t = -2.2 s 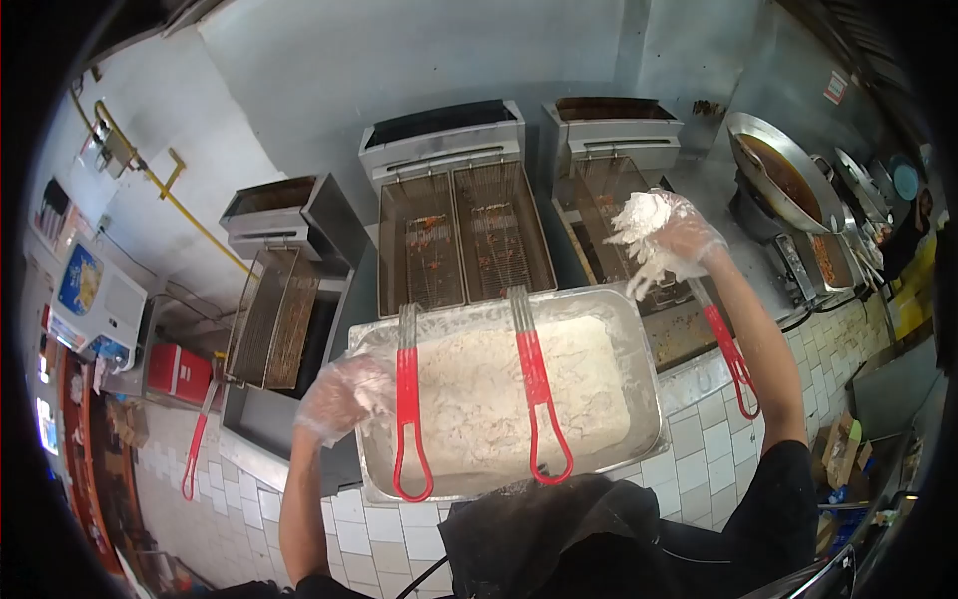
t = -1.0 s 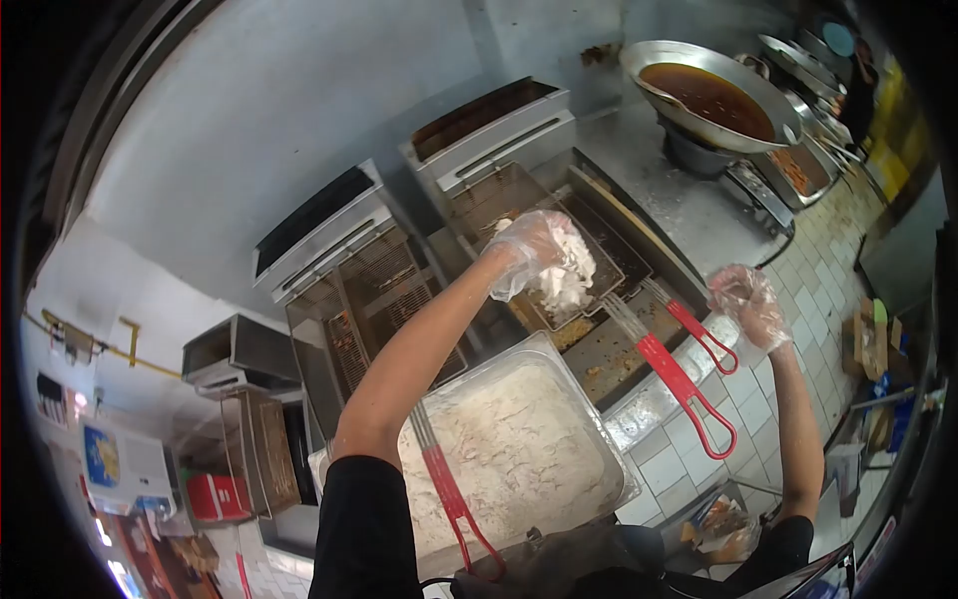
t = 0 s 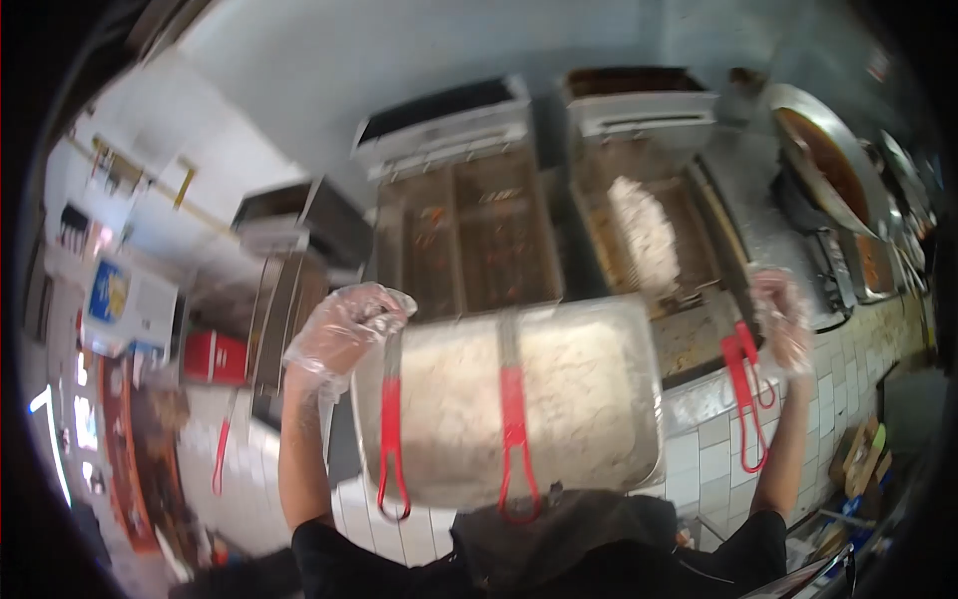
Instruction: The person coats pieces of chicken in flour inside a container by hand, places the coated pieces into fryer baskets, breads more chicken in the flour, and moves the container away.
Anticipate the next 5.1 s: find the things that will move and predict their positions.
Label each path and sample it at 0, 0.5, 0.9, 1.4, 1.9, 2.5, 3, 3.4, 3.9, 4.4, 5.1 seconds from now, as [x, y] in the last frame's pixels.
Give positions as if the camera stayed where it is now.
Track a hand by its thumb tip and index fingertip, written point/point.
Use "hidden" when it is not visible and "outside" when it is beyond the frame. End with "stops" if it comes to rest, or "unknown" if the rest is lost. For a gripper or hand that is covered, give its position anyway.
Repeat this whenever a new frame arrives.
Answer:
handful of floured chicken: hidden hidden hidden [570, 392] [649, 233] hidden hidden hidden hidden hidden hidden
handful of floured chicken: hidden hidden hidden hidden hidden hidden hidden [459, 392] [459, 396] [588, 380] hidden
left hand: [390, 328]/[398, 308] [433, 457]/[438, 446] [472, 450]/[468, 424] unknown
right hand: [771, 293]/[761, 285] [496, 450]/[492, 427] [497, 436]/[488, 423] [570, 410]/[559, 398] [656, 247]/[655, 235] [609, 221]/[598, 198] [523, 427]/[512, 398] [468, 407]/[449, 390] [458, 402]/[451, 395] [598, 387]/[594, 370] [655, 180]/[653, 166]

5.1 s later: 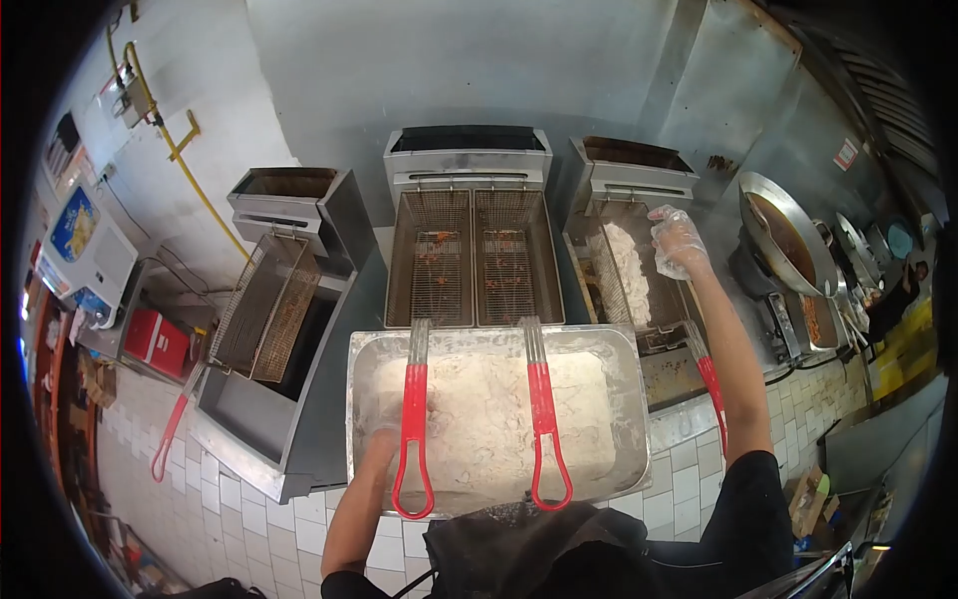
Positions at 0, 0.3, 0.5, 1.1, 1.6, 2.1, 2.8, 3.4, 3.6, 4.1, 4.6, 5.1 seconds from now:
right hand: [658, 229]/[656, 219] [688, 312]/[681, 303] [693, 328]/[687, 316] [698, 374]/[700, 370] [707, 358]/[709, 361] [706, 357]/[706, 360] [724, 360]/[723, 363] [702, 361]/[697, 360] [709, 358]/[702, 360] [698, 353]/[696, 360] [705, 349]/[705, 356] [708, 358]/[703, 362]

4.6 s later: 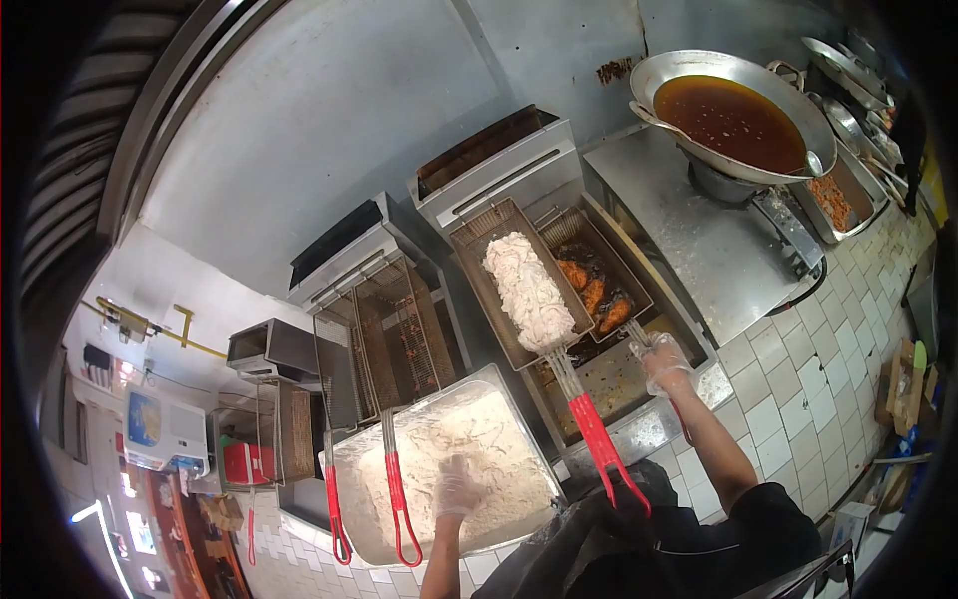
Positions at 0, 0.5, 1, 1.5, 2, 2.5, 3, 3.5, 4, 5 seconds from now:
wire fryer basket with red handle: [591, 279] [593, 275] [597, 286] [586, 312] [586, 312] [586, 312] [586, 312] [586, 312] [586, 312] [590, 290]
left hand: [488, 485]/[461, 462] [475, 486]/[473, 472] [469, 494]/[447, 467] [472, 484]/[453, 449] [408, 486]/[400, 465] [397, 497]/[384, 473] [404, 496]/[387, 466] [401, 504]/[376, 471] [413, 508]/[382, 464] [393, 471]/[403, 468]
right hand: [638, 345]/[648, 347] [644, 355]/[649, 355] [642, 343]/[648, 332] [619, 352]/[627, 320] [457, 487]/[464, 468] [418, 480]/[425, 470] [400, 489]/[403, 480] [412, 470]/[417, 464] [464, 473]/[473, 456] [653, 386]/[660, 384]

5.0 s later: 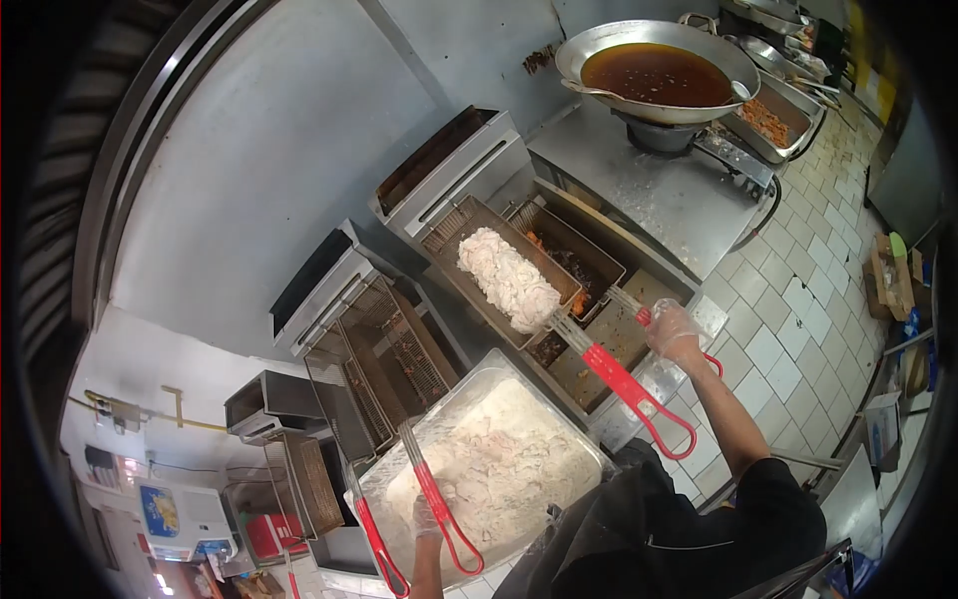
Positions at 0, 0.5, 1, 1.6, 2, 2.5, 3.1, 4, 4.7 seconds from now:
left hand: [424, 490]/[433, 484] [419, 506]/[419, 500] [419, 493]/[413, 491] [407, 511]/[408, 494] [446, 495]/[438, 475] [417, 511]/[417, 492] [429, 510]/[432, 499] [345, 427]/[343, 405] [413, 552]/[412, 538]
right hand: [653, 327]/[659, 324] [664, 304]/[667, 298] [658, 297]/[656, 283] [486, 486]/[474, 461] [466, 495]/[462, 485] [469, 461]/[476, 456] [451, 439]/[453, 430] [443, 457]/[431, 437] [522, 506]/[517, 486]

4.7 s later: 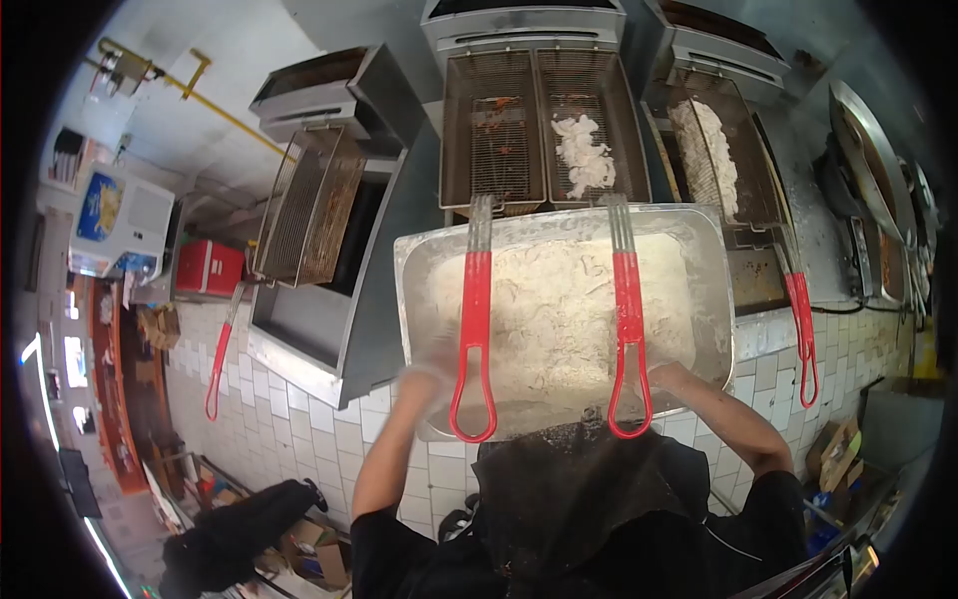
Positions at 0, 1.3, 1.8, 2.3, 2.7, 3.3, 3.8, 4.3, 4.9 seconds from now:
handful of floured chicken: hidden [523, 310] [518, 349] [501, 190] [585, 138] hidden hidden hidden hidden
handful of floured chicken: hidden [657, 299] [658, 298] [652, 152] [595, 178] hidden hidden hidden hidden
floured chicken piece: hidden hidden hidden hidden hidden hidden hidden [438, 280] [536, 69]
left hand: [465, 369]/[470, 347] [521, 313]/[524, 300] [497, 344]/[506, 325] [479, 210]/[498, 192] [547, 98]/[545, 86] [493, 344]/[486, 331] [521, 345]/[517, 326] [433, 285]/[436, 285] [476, 93]/[469, 67]
right hand: [613, 373]/[612, 347] [642, 312]/[647, 300] [651, 309]/[652, 301] [657, 158]/[647, 148] [697, 211]/[688, 194] [592, 272]/[585, 273] [608, 260]/[598, 263] [677, 240]/[675, 229] [685, 253]/[675, 233]

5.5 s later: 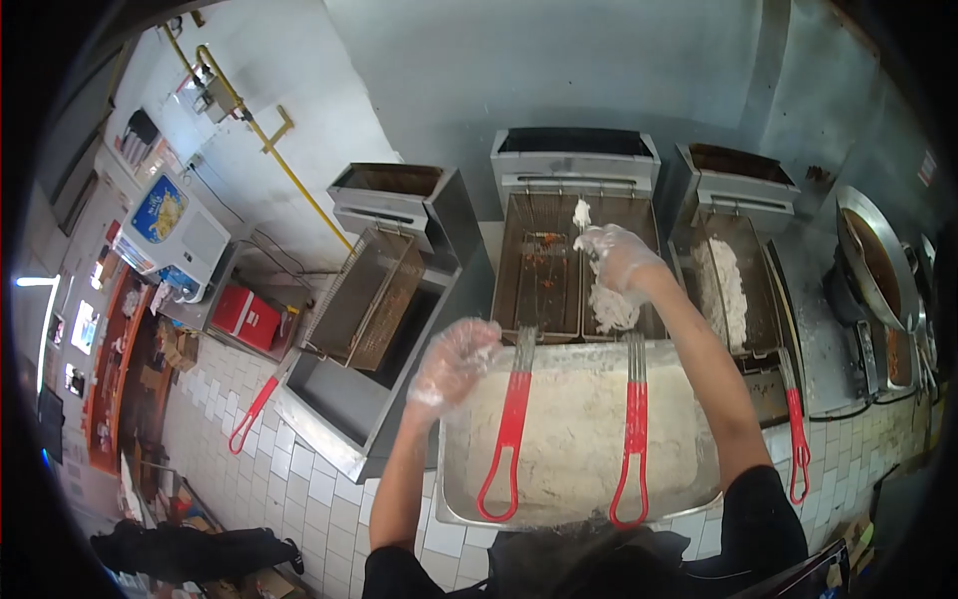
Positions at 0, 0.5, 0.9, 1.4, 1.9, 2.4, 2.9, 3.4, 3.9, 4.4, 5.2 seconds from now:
floured chicken piece: [582, 214] [581, 223] [611, 253] hidden hidden hidden hidden hidden hidden hidden hidden
handful of floured chicken: hidden hidden hidden hidden hidden hidden hidden hidden [482, 400] [612, 241] [608, 264]
handful of floured chicken: hidden hidden hidden hidden [574, 409] [614, 402] [627, 401] [648, 380] [671, 355] [675, 275] hidden
left hand: [491, 352]/[490, 335] [439, 411]/[436, 401] [497, 438]/[501, 420] [554, 449]/[557, 435] [549, 432]/[551, 421] [530, 414]/[535, 406] [543, 424]/[548, 418] [598, 465]/[603, 456] [486, 418]/[493, 402] [583, 239]/[575, 214] [543, 462]/[539, 453]
right hand: [607, 273]/[591, 242] [585, 228]/[582, 227] [653, 241]/[633, 220] [599, 425]/[598, 395] [573, 419]/[568, 400] [628, 393]/[615, 385] [633, 414]/[631, 397] [634, 420]/[635, 410] [675, 370]/[675, 354] [679, 281]/[667, 260] [582, 461]/[575, 439]

